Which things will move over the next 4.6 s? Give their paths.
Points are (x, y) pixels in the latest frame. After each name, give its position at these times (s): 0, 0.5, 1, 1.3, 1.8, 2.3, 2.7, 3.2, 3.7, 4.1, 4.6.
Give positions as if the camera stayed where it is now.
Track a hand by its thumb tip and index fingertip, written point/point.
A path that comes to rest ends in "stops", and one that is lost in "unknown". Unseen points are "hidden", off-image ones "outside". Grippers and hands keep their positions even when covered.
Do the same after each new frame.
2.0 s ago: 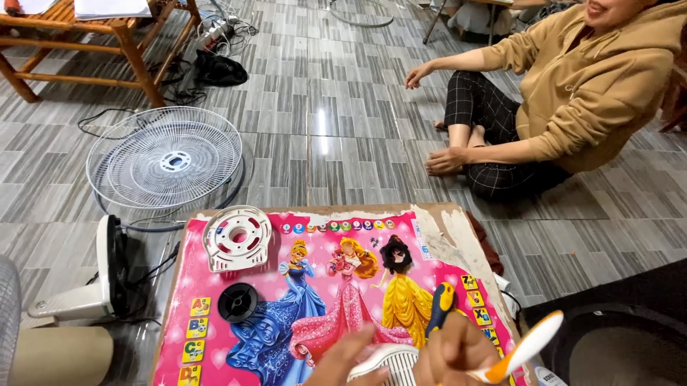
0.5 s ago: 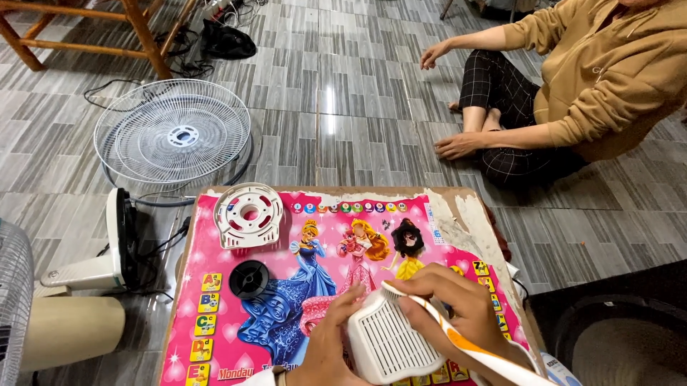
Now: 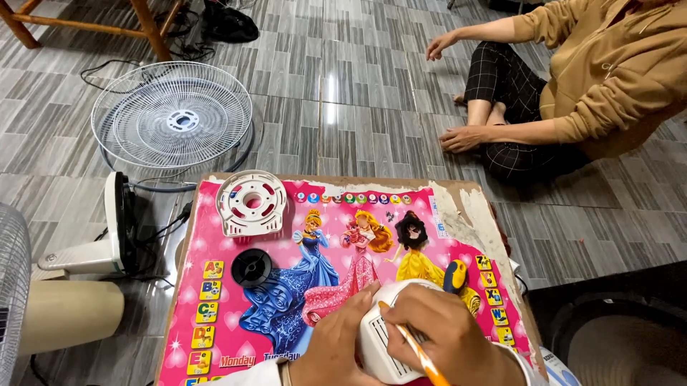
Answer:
orange and white toothbrush: (423, 358) (421, 367) (423, 364) (425, 365) (422, 357) (430, 366) (445, 366) (430, 367) (468, 383) (450, 367) (479, 362)
left hand: (400, 382)/(372, 297) (400, 378)/(373, 298) (399, 382)/(375, 296) (398, 384)/(374, 293) (398, 385)/(374, 294) (396, 382)/(374, 293) (395, 385)/(374, 292) outside/(373, 290) (383, 379)/(375, 286) (380, 372)/(376, 280) (366, 372)/(382, 280)
right hand: (393, 329)/(394, 323) (383, 347)/(379, 339) (381, 339)/(383, 334) (381, 339)/(383, 331) (381, 333)/(383, 328) (381, 347)/(384, 340) (383, 342)/(387, 336) (379, 336)/(390, 338) (389, 363)/(402, 363) (381, 342)/(394, 345) (402, 376)/(399, 370)

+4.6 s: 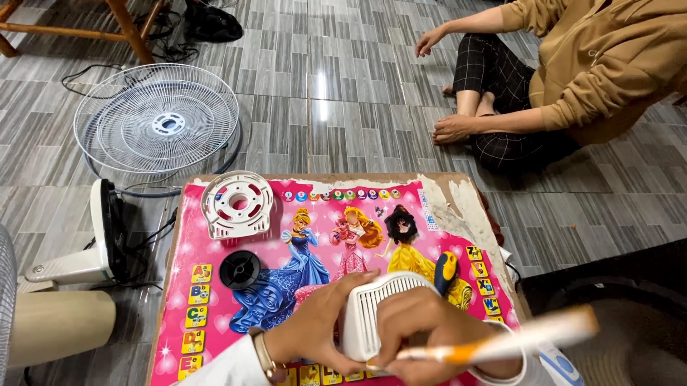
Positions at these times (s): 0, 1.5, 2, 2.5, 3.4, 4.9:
orange and white toothbrush: (467, 352) (448, 367) (464, 375) (427, 353) (443, 337) (452, 282)
left hand: (359, 367)/(372, 275) (367, 379)/(370, 273) (351, 369)/(371, 273) outside/(358, 270) (362, 380)/(363, 281) (328, 360)/(359, 272)
right hand: (392, 369)/(389, 364) (379, 355)/(385, 348) (389, 369)/(409, 364) (360, 318)/(368, 318) (368, 344)/(372, 336) (396, 301)/(405, 283)

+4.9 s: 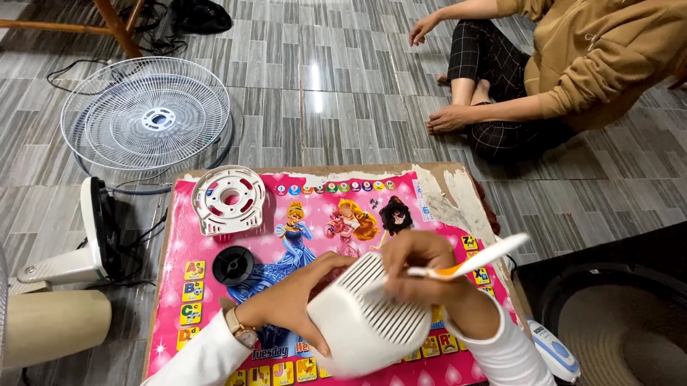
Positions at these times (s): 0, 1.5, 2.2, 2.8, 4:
white vented fan motor cover: (367, 316) (356, 298) (356, 301) (356, 304) (366, 279)
orange and white toothbrush: (445, 273) (439, 261) (428, 286) (425, 285) (423, 267)
left hand: (322, 353)/(353, 265) (331, 278)/(341, 237) (334, 279)/(346, 242) (335, 274)/(347, 243) (323, 290)/(344, 246)
right hand: (389, 293)/(398, 275) (409, 255)/(422, 270) (403, 274)/(420, 289) (400, 272)/(418, 290) (417, 260)/(400, 241)

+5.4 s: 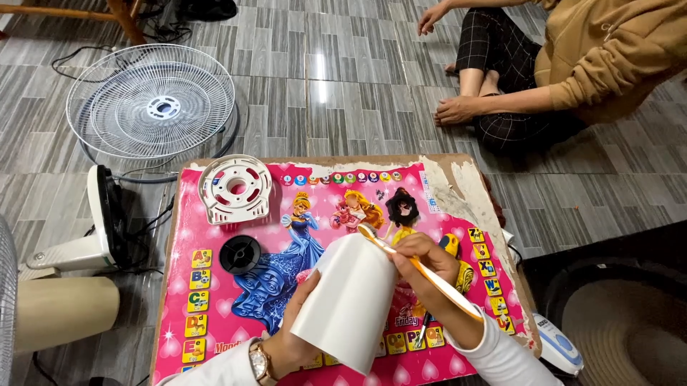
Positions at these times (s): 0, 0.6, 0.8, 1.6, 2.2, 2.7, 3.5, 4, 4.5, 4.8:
white vented fan motor cover: (348, 300) (345, 297) (349, 297) (346, 299) (338, 293) (340, 290) (337, 293) (340, 287) (333, 279) (334, 276)
orange and white toothbrush: (421, 269) (406, 301) (408, 278) (399, 297) (371, 326) (414, 254) (387, 335) (391, 286) stops
left hand: (315, 278)/(346, 279) (308, 278)/(346, 278) (313, 280)/(344, 282) (311, 282)/(344, 284) (301, 280)/(332, 277) (301, 273)/(335, 278) (293, 270)/(333, 271) (296, 307)/(313, 279) (301, 290)/(320, 271) (295, 280)/(323, 265)
right hand: (394, 261)/(399, 256) (383, 300)/(398, 298) (388, 280)/(397, 280) (379, 306)/(396, 312) (350, 329)/(372, 326) (389, 255)/(402, 263) (368, 326)/(386, 330) (375, 274)/(387, 276) (374, 279)/(387, 284) (378, 283)/(389, 289)

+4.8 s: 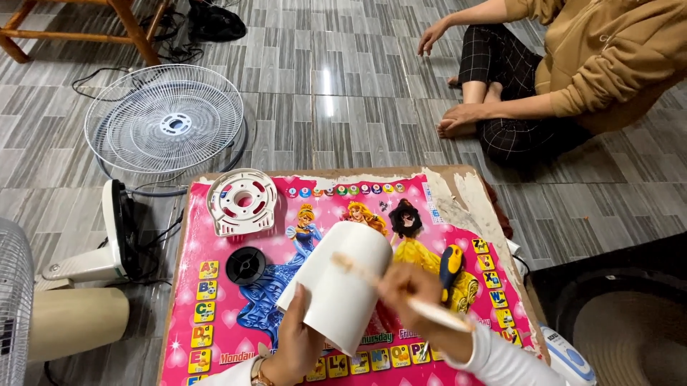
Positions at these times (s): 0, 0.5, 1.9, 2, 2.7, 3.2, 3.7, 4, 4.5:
white vented fan motor cover: (338, 285) (337, 287) (338, 284) (339, 283) (329, 287) (323, 280) (317, 276) (319, 277) (337, 290)
orange and white toothbrush: (399, 294) (397, 301) (382, 344) (386, 328) (410, 275) (410, 271) (397, 293) (410, 273) (421, 253)
left hand: (300, 289)/(328, 275) (293, 288)/(318, 276) (311, 302)/(326, 293) (330, 308)/(332, 291) (295, 289)/(309, 286) (285, 281)/(303, 278) (280, 278)/(300, 272) (279, 280)/(300, 273) (298, 284)/(316, 281)
right hand: (382, 291)/(393, 298) (379, 297)/(390, 303) (364, 334)/(381, 342) (366, 321)/(383, 328) (392, 267)/(397, 272) (390, 264)/(395, 272) (380, 281)/(388, 291) (385, 258)/(391, 269) (409, 233)/(403, 223)

